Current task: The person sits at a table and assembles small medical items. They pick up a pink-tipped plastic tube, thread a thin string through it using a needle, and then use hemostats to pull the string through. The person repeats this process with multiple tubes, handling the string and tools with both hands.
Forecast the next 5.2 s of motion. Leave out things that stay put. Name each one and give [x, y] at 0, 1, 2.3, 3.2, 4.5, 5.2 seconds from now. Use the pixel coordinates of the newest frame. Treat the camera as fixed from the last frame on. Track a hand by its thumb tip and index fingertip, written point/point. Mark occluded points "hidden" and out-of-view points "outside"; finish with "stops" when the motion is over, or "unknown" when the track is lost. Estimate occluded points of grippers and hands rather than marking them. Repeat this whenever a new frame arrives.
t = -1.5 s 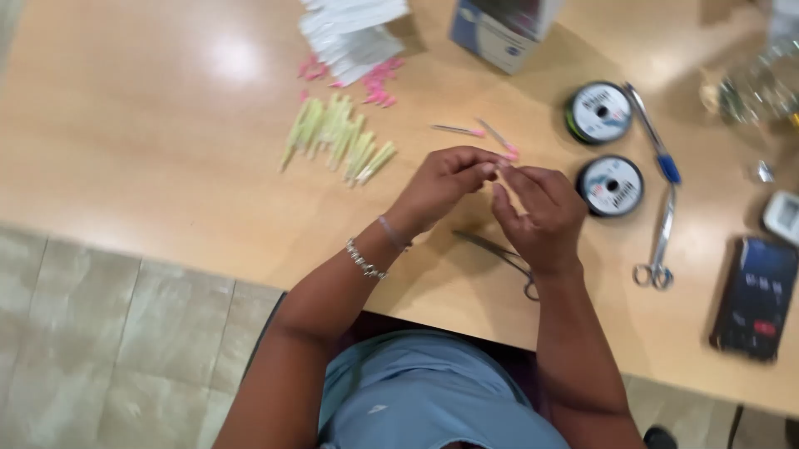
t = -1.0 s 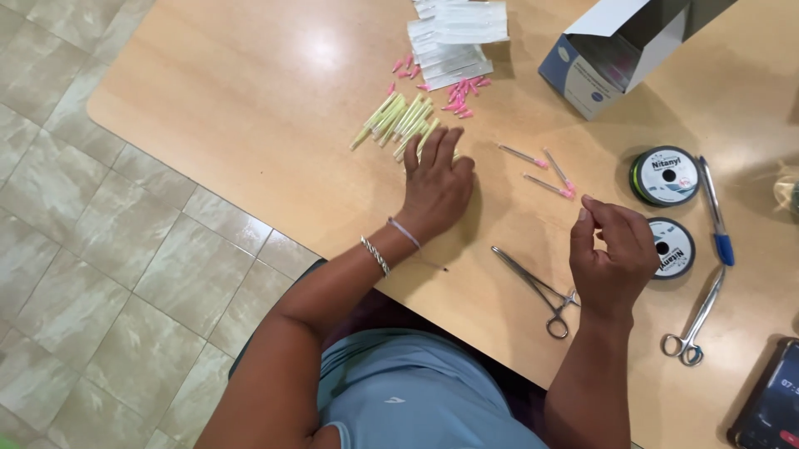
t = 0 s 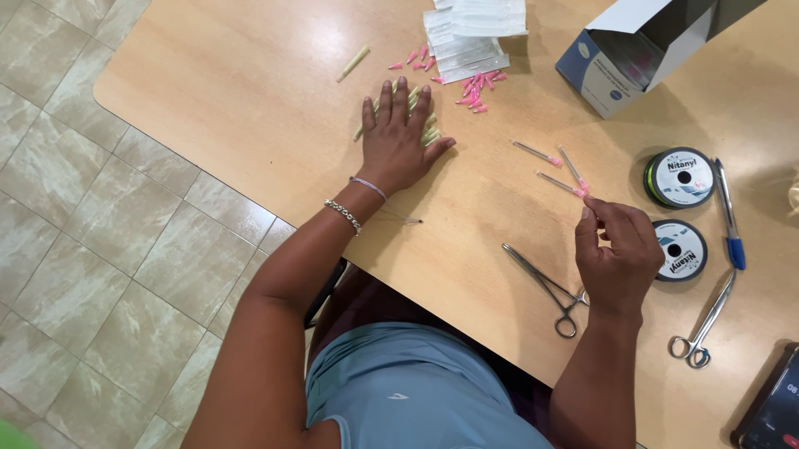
bunch of yellow-green plastic tubes: [399, 118] [356, 63] [351, 50] [352, 33] [355, 40] [355, 40]
left hand: [452, 141]/[426, 86] [381, 83]/[365, 34] [381, 98]/[376, 79] [378, 58]/[376, 68] [543, 407]/[541, 400] [631, 340]/[678, 322]
right hand: [594, 208]/[590, 200] [581, 210]/[578, 199] [582, 211]/[580, 200] [589, 213]/[586, 204] [608, 215]/[608, 205] [636, 258]/[705, 230]

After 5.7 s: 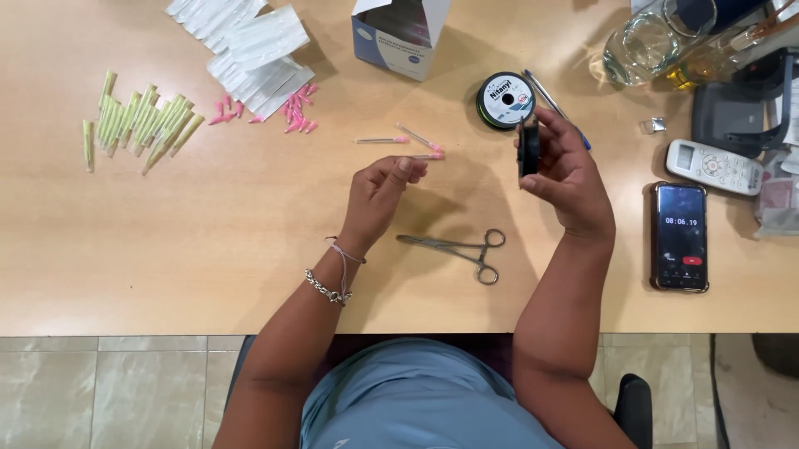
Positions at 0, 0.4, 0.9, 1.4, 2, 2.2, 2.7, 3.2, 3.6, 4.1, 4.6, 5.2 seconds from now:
spool of dark nylon line: [529, 148] [539, 23] [525, 2] [526, 13] stops
spool of neon green nylon line: [506, 100] [506, 100] [506, 100] [501, 87] [445, 164] [447, 170] [538, 123] [567, 105] [607, 102] [527, 127] [500, 88] [500, 88]
left hand: [410, 156]/[423, 170] [435, 178]/[426, 187] [441, 185]/[421, 198] [443, 182]/[421, 196] [407, 154]/[416, 142] [386, 148]/[387, 146] [290, 114]/[297, 108] [211, 109]/[216, 106] [162, 124]/[159, 117] [166, 129]/[169, 117] [408, 166]/[402, 156] [420, 176]/[416, 166]
right hand: [518, 184]/[541, 109] [512, 44]/outside [497, 12]/outside [480, 108]/[502, 47] [423, 196]/[443, 126] [424, 201]/[444, 136] [536, 114]/[568, 103] [581, 103]/[582, 105] [622, 106]/[618, 104] [531, 117]/[557, 107] [423, 195]/[450, 147] [415, 184]/[421, 166]

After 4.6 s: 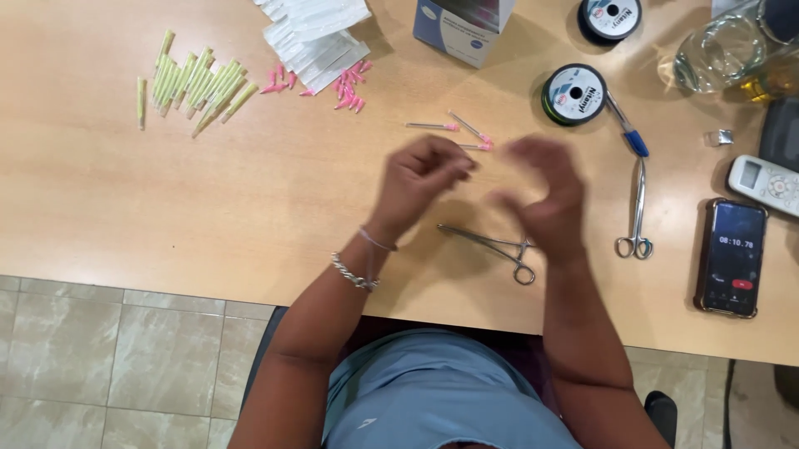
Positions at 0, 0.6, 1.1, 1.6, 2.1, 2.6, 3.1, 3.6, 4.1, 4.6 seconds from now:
thin piece of nylon line: hidden [481, 173] [482, 167] [483, 161] [484, 155] [482, 131] [484, 141] [487, 151] hidden hidden
left hand: [471, 166]/[465, 155] [480, 178]/[477, 167] [371, 118]/[367, 110] [402, 123]/[398, 120] [450, 151]/[445, 147] [383, 110]/[379, 105] [480, 187]/[455, 117] [421, 145]/[423, 137] [323, 98]/[320, 97] [113, 71]/[119, 100]
right hand: [480, 197]/[515, 151] [475, 186]/[484, 169] [646, 127]/[645, 132] [637, 145]/[647, 113] [514, 164]/[521, 155] [574, 145]/[583, 143] [517, 173]/[523, 168] [553, 156]/[558, 155] [573, 159]/[578, 161] [575, 182]/[576, 178]

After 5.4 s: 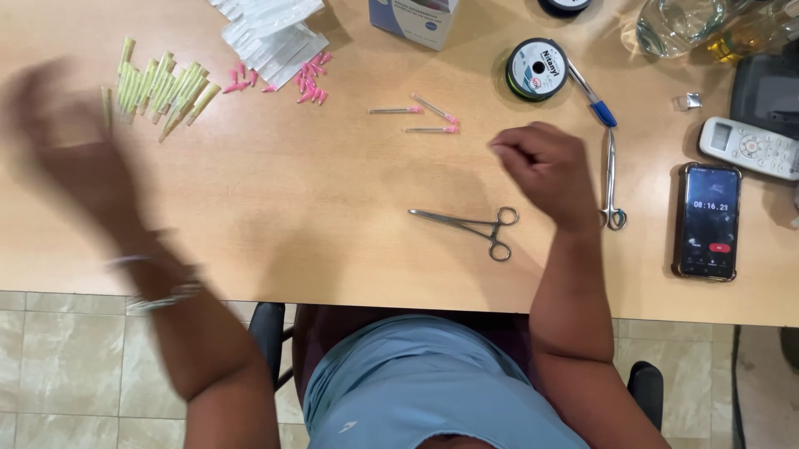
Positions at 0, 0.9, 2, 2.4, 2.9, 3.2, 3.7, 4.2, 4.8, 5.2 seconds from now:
steel scissors: [611, 187] [631, 159] [637, 180] [498, 223] [560, 212] [603, 202] [579, 186] stops
needle with pink hub: [437, 130] [437, 130] [437, 130] [437, 130] [437, 130] [437, 130] [437, 130] [448, 132] [498, 111] [535, 95]
thin piece of nylon line: hidden hidden hidden [481, 161] [487, 174] [491, 181] [497, 193] stops
right hand: [495, 145]/[493, 145] [600, 184]/[621, 162] [594, 215]/[619, 212] [494, 269]/[483, 258] [533, 228]/[541, 221] [584, 226]/[621, 227] [565, 208]/[584, 216] [447, 132]/[459, 127] [542, 114]/[536, 127] [546, 94]/[541, 105]

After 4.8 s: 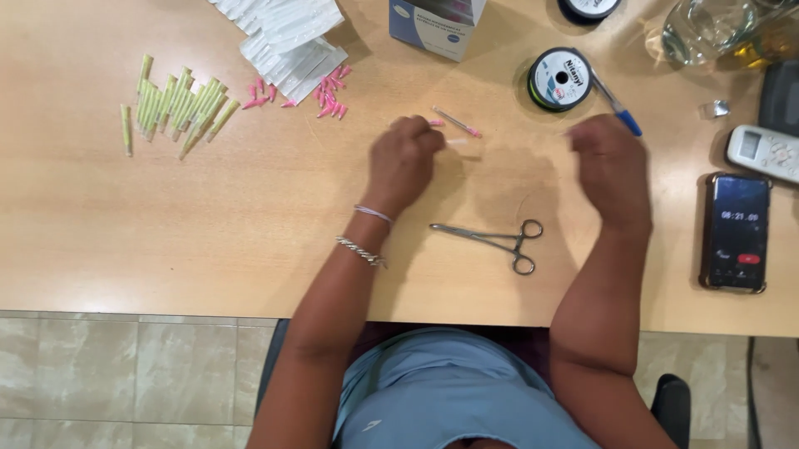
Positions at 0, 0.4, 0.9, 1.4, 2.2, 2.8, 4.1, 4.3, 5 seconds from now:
needle with pink hub: [527, 125] [566, 109] [491, 128] [472, 140] [475, 150] [470, 153] [437, 136] [437, 135] [443, 140]
thin piece of nylon line: [524, 202] [524, 202] hidden hidden hidden hidden [476, 178] [459, 194] [460, 195]
left hand: [444, 140]/[446, 148] [454, 140]/[453, 138] [470, 143]/[476, 138] [468, 136]/[471, 128] [448, 172]/[460, 173] [468, 155]/[470, 142] [429, 128]/[430, 131] stops
right hand: [574, 129]/[567, 142] [578, 109]/[573, 120] [500, 134]/[510, 131] [449, 165]/[475, 142] [483, 155]/[485, 148] [488, 152]/[490, 149] [490, 170]/[496, 172] stops

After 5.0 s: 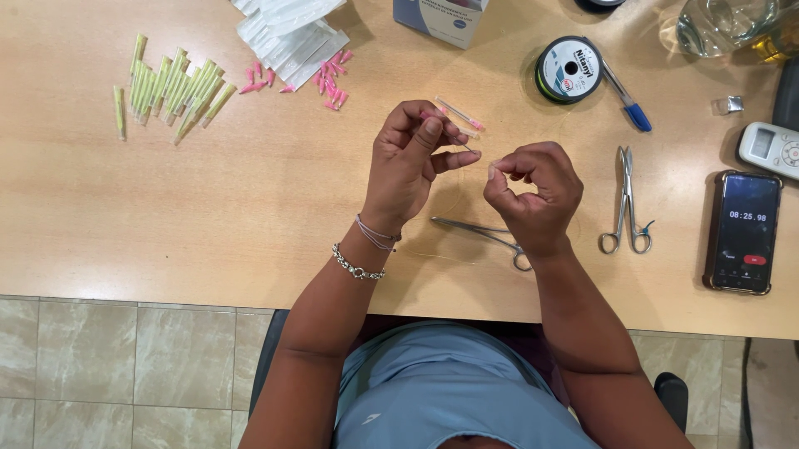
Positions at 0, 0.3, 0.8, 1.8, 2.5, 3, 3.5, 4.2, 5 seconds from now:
needle with pink hub: [447, 130] [447, 130] [445, 126] [445, 129] [467, 152] [482, 174] [468, 160] [477, 166] [480, 172]
thin piece of nylon line: [462, 187] [459, 259] [446, 257] [421, 253] [477, 225] [463, 227] [459, 215] [457, 221] [470, 233]
left hand: [434, 119]/[437, 119] [438, 121]/[441, 120] [435, 119]/[437, 118] [437, 121]/[440, 115] [467, 145]/[472, 131] [486, 175]/[490, 155] [471, 153]/[477, 136] [484, 161]/[485, 146] [487, 164]/[487, 150]
right hand: [493, 164]/[499, 167] [484, 161]/[489, 154] [465, 178]/[518, 125] [465, 177]/[499, 141] [491, 161]/[500, 141] [624, 109]/[613, 116] [637, 94]/[713, 75] [582, 109]/[577, 115] [496, 147]/[501, 139]

